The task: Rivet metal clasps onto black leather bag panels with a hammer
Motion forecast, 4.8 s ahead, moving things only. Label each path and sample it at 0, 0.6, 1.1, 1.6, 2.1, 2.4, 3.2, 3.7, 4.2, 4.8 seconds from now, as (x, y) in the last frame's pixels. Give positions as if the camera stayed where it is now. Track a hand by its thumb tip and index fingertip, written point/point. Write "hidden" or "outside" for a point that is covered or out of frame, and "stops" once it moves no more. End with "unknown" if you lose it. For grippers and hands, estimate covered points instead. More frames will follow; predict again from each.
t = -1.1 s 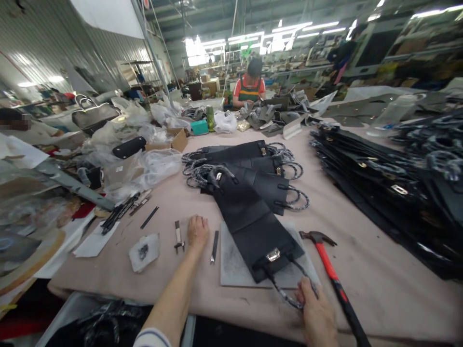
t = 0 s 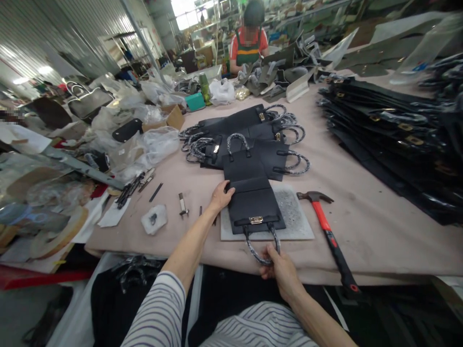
black leather bag panel with handles: (250, 190) (239, 188) (238, 188) (241, 187) (242, 185) stops
silver pronged punch tool: (182, 204) (182, 204) (178, 203) (183, 204) (215, 210) (217, 214) (220, 215) (221, 223) (223, 220) (230, 215)
left hand: (232, 189)/(229, 181) (199, 215)/(196, 218) (192, 210)/(191, 214) (192, 206)/(184, 208) (225, 216)/(223, 215) (229, 220)/(226, 218) (231, 221)/(229, 220) (232, 225)/(230, 223) (232, 223)/(232, 223) (236, 220)/(237, 218)
right hand: (264, 242)/(265, 252) (260, 221)/(262, 214) (257, 217)/(257, 212) (257, 215)/(257, 211) stops

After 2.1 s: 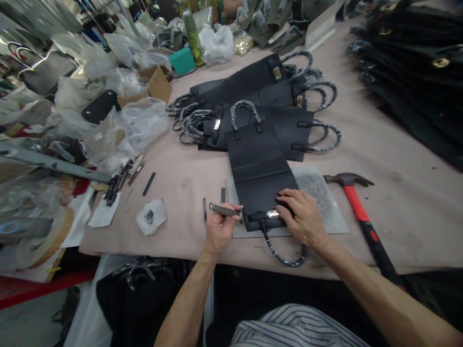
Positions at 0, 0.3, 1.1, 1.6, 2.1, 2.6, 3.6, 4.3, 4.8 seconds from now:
claw hammer with red and black handle: (363, 222) (363, 222) (363, 222) (363, 222) (363, 222) (363, 222) (368, 227) (325, 228) (351, 213)
silver pronged punch tool: (226, 210) (229, 215) (233, 216) (235, 227) (237, 223) (247, 215) (252, 211) stops
left hand: (238, 214)/(234, 212) (243, 218)/(239, 216) (246, 219)/(244, 218) (247, 224)/(245, 223) (248, 221)/(248, 222) (253, 218)/(254, 215) (254, 220)/(257, 218) stops
right hand: (280, 206)/(276, 201) (279, 206)/(276, 201) (279, 206)/(277, 201) (280, 206)/(277, 201) (280, 206)/(277, 201) (280, 206)/(277, 201) (354, 235)/(357, 227) (333, 249)/(348, 253) unknown

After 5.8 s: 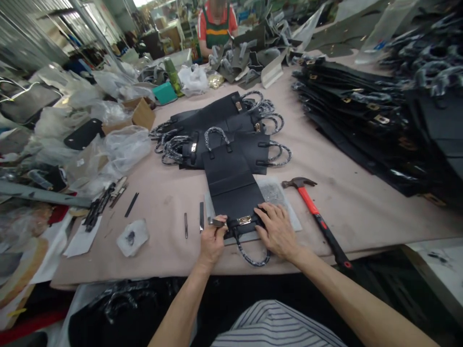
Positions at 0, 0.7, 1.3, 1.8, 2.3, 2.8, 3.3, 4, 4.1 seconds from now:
silver pronged punch tool: (217, 223) (209, 213) (240, 205) (245, 209) stops
left hand: (223, 226)/(225, 222) (220, 217)/(220, 216) (250, 209)/(251, 206) (256, 212)/(256, 209) stops
right hand: (258, 225)/(254, 210) (257, 225)/(255, 210) (279, 227)/(267, 224) (278, 228)/(264, 221) (277, 227)/(263, 222) (278, 224)/(265, 220) (261, 207)/(267, 206) (264, 205)/(267, 203) (265, 204)/(267, 203)

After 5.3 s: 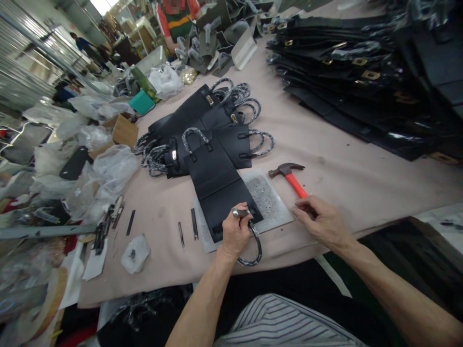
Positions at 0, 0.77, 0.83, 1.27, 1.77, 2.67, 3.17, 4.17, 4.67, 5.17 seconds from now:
claw hammer with red and black handle: (304, 198) (307, 219) (307, 212) (307, 240) (345, 235) (305, 203) stops
silver pronged punch tool: (240, 212) (248, 207) (246, 207) (250, 209) (250, 208) (244, 210) (173, 205) (165, 231) stops
left hand: (246, 214)/(248, 211) (249, 216)/(253, 211) (248, 216)/(252, 211) (248, 216)/(251, 213) (249, 216)/(252, 215) (248, 215)/(251, 211) (183, 207)/(187, 213) (221, 231)/(223, 232) (211, 238)/(221, 238) (216, 243)/(220, 240)
right hand: (294, 210)/(295, 207) (296, 202)/(299, 208) (301, 198)/(304, 208) (315, 252)/(332, 250) (335, 252)/(344, 253) (256, 216)/(247, 206) (260, 220)/(249, 208) (242, 219)/(241, 216) (256, 216)/(254, 227) (262, 221)/(252, 230)

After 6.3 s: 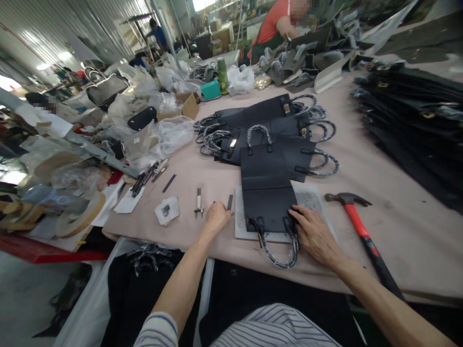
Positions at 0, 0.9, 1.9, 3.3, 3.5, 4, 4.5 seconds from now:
flat dark metal chisel: (229, 203) (238, 204) (259, 215) (262, 217) (262, 217) (266, 217) (269, 217)
left hand: (230, 213)/(226, 213) (246, 209)/(243, 202) (267, 218)/(269, 214) (269, 220)/(271, 216) (269, 220)/(271, 216) (269, 220)/(274, 217) (269, 221)/(274, 218)
right hand: (299, 224)/(288, 212) (299, 223)/(289, 211) (300, 223)/(289, 211) (301, 223)/(290, 211) (300, 223)/(291, 211) (306, 223)/(298, 211) unknown

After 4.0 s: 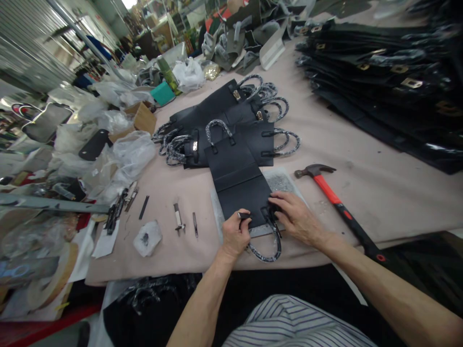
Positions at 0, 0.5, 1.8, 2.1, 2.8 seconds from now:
claw hammer with red and black handle: (338, 204) hidden (303, 204) (324, 198) (327, 205)
flat dark metal chisel: (243, 216) (245, 216) (244, 217) (245, 217) (230, 210)

